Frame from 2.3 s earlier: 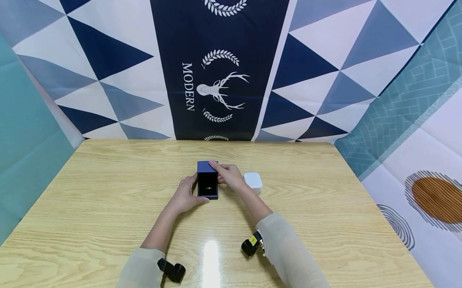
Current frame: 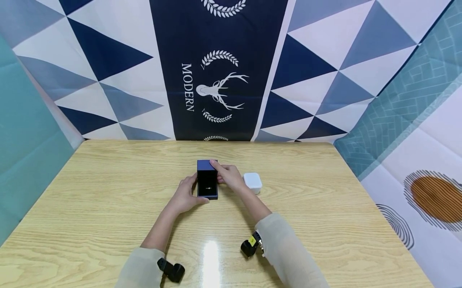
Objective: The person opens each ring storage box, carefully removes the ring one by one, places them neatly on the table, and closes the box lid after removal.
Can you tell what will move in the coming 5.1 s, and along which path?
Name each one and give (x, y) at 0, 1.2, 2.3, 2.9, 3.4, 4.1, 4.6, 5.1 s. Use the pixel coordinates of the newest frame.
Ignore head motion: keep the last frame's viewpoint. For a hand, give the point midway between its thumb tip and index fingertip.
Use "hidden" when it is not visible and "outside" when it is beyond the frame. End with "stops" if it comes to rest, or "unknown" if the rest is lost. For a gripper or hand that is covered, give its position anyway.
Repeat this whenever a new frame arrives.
right hand: (220, 165) (223, 163) (224, 171) (221, 181) (221, 185) (219, 189) stops

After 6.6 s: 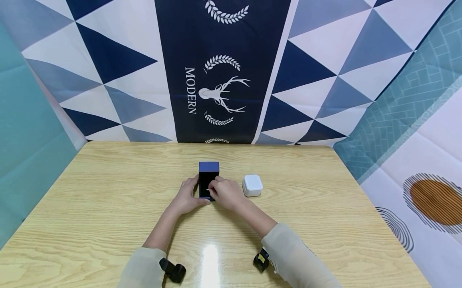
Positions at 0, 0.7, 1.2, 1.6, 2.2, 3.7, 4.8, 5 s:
small silver ring: (209, 189) (210, 189) (210, 189) (211, 191) (211, 194) (207, 204) (204, 210) (203, 211)
right hand: (218, 191) (220, 190) (221, 190) (222, 192) (221, 194) (216, 204) (212, 211) (212, 212)

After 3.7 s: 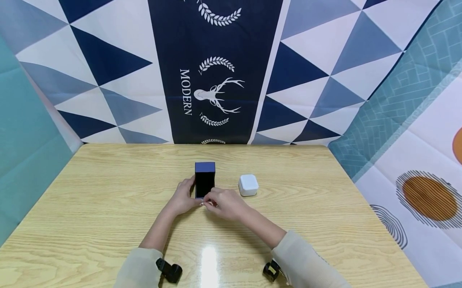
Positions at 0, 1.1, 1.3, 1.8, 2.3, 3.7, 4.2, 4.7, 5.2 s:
small silver ring: (203, 204) (200, 209) (199, 211) (199, 214) stops
right hand: (212, 204) (208, 211) (208, 212) (208, 215) (209, 218) (207, 218) (210, 209) (215, 198) (221, 185)

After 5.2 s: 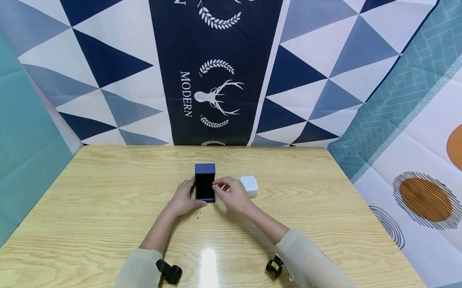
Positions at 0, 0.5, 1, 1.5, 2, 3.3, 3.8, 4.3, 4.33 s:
right hand: (221, 186) (222, 177) (223, 172) (221, 168) (219, 167) stops

